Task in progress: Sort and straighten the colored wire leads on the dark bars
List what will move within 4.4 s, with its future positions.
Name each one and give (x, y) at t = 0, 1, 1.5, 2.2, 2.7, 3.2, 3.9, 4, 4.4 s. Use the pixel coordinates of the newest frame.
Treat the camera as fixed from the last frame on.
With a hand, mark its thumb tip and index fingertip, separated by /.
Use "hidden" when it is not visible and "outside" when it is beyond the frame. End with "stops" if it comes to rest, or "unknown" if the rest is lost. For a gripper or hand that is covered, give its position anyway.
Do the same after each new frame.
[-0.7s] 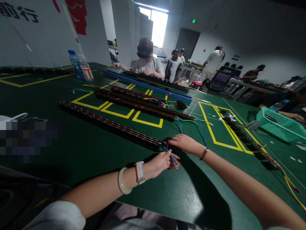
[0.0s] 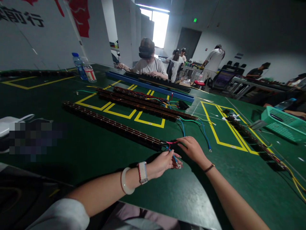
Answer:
long dark bar with red and blue leads: (110, 125) (118, 126) (119, 126) (115, 128) (113, 130) (111, 131) (110, 130) (110, 130) (112, 132)
left hand: (173, 151)/(179, 157) (175, 151)/(175, 163) (180, 156)/(172, 171) (177, 151)/(177, 163) (174, 152)/(175, 157) (174, 155)/(178, 165) (175, 155)/(176, 166) (175, 154)/(176, 166) (174, 156)/(179, 163)
right hand: (179, 145)/(177, 141) (180, 144)/(176, 142) (180, 146)/(176, 141) (177, 152)/(175, 151) (174, 156)/(174, 160) (176, 156)/(172, 153) (172, 140)/(171, 142) (174, 144)/(173, 142) (178, 152)/(174, 147)

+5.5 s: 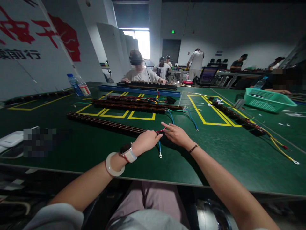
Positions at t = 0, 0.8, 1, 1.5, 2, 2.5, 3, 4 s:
left hand: (164, 136)/(156, 144) (161, 208)/(160, 209) (163, 205)/(161, 204) (159, 205)/(156, 195) (156, 147)/(158, 149) (175, 145)/(168, 157) (165, 133)/(169, 143) (162, 133)/(166, 136)
right hand: (167, 135)/(162, 133) (157, 213)/(162, 213) (159, 210)/(163, 210) (153, 212)/(151, 207) (157, 143)/(156, 129) (158, 137)/(159, 133) (161, 133)/(164, 136) (162, 134)/(160, 132)

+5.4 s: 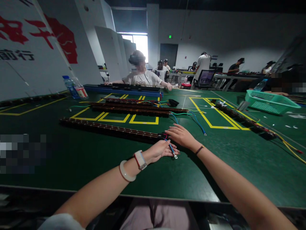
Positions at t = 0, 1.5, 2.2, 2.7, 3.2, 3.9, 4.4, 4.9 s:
long dark bar with red and blue leads: (110, 130) (110, 130) (108, 126) (125, 118) (128, 115) stops
short dark bar with yellow leads: (241, 119) (241, 119) (241, 119) (241, 119) (241, 119) (243, 120) (241, 118) (248, 102)
left hand: (171, 139)/(175, 148) (168, 138)/(164, 144) (163, 133)/(162, 140) (164, 133)/(161, 141) (165, 133)/(162, 141) (166, 132)/(164, 140) (167, 133)/(165, 142) (167, 135)/(165, 144)
right hand: (170, 138)/(165, 132) (170, 135)/(166, 129) (162, 130)/(163, 128) (164, 122)/(169, 120) (186, 115)/(190, 109) (258, 136)/(270, 132) (257, 126)/(266, 127) (282, 94)/(274, 102)

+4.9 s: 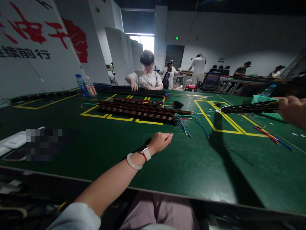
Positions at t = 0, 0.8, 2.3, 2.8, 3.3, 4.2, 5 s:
short dark bar with yellow leads: (253, 108) (125, 118) (127, 131) (127, 131) (127, 131) (130, 129) (130, 129)
left hand: (173, 136)/(170, 144) (181, 170)/(174, 168) (184, 167)/(174, 167) (184, 167)/(175, 169) (184, 164)/(174, 166) (171, 133)/(176, 143) (167, 134)/(175, 139)
right hand: (288, 102)/(279, 110) (159, 122)/(163, 112) unknown

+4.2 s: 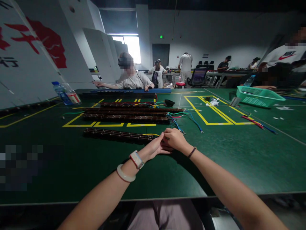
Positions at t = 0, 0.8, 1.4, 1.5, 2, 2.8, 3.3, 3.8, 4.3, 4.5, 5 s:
left hand: (164, 133)/(170, 143) (160, 135)/(169, 139) (159, 139)/(161, 145) (159, 139)/(161, 144) (158, 141)/(157, 150) (167, 148)/(160, 158) (158, 138)/(164, 142) (157, 139)/(163, 142) (158, 139)/(162, 144) (160, 142)/(163, 145) (159, 144)/(156, 149)
right hand: (164, 137)/(165, 139) (165, 135)/(162, 135) (163, 134)/(160, 132) (163, 135)/(159, 133) (169, 128)/(170, 130) (160, 143)/(160, 136) (161, 140)/(159, 141) (161, 137)/(160, 138) (161, 136)/(159, 135) (163, 134)/(163, 132) (165, 132)/(165, 132)

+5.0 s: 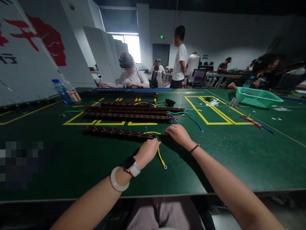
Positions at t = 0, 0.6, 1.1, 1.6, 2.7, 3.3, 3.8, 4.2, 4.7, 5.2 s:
left hand: (161, 142)/(158, 147) (169, 143)/(166, 153) (160, 136)/(165, 139) (158, 138)/(164, 140) (160, 138)/(164, 142) (159, 142)/(157, 149) (166, 146)/(163, 151) (164, 139)/(165, 148) (158, 137)/(161, 138) (159, 137)/(162, 138)
right hand: (167, 131)/(167, 131) (162, 139)/(162, 137) (161, 139)/(161, 140) (160, 138)/(160, 140) (162, 133)/(160, 132) (166, 133)/(163, 130) (161, 144)/(159, 131) (163, 136)/(163, 136) (160, 141)/(159, 140) (162, 141)/(161, 140)

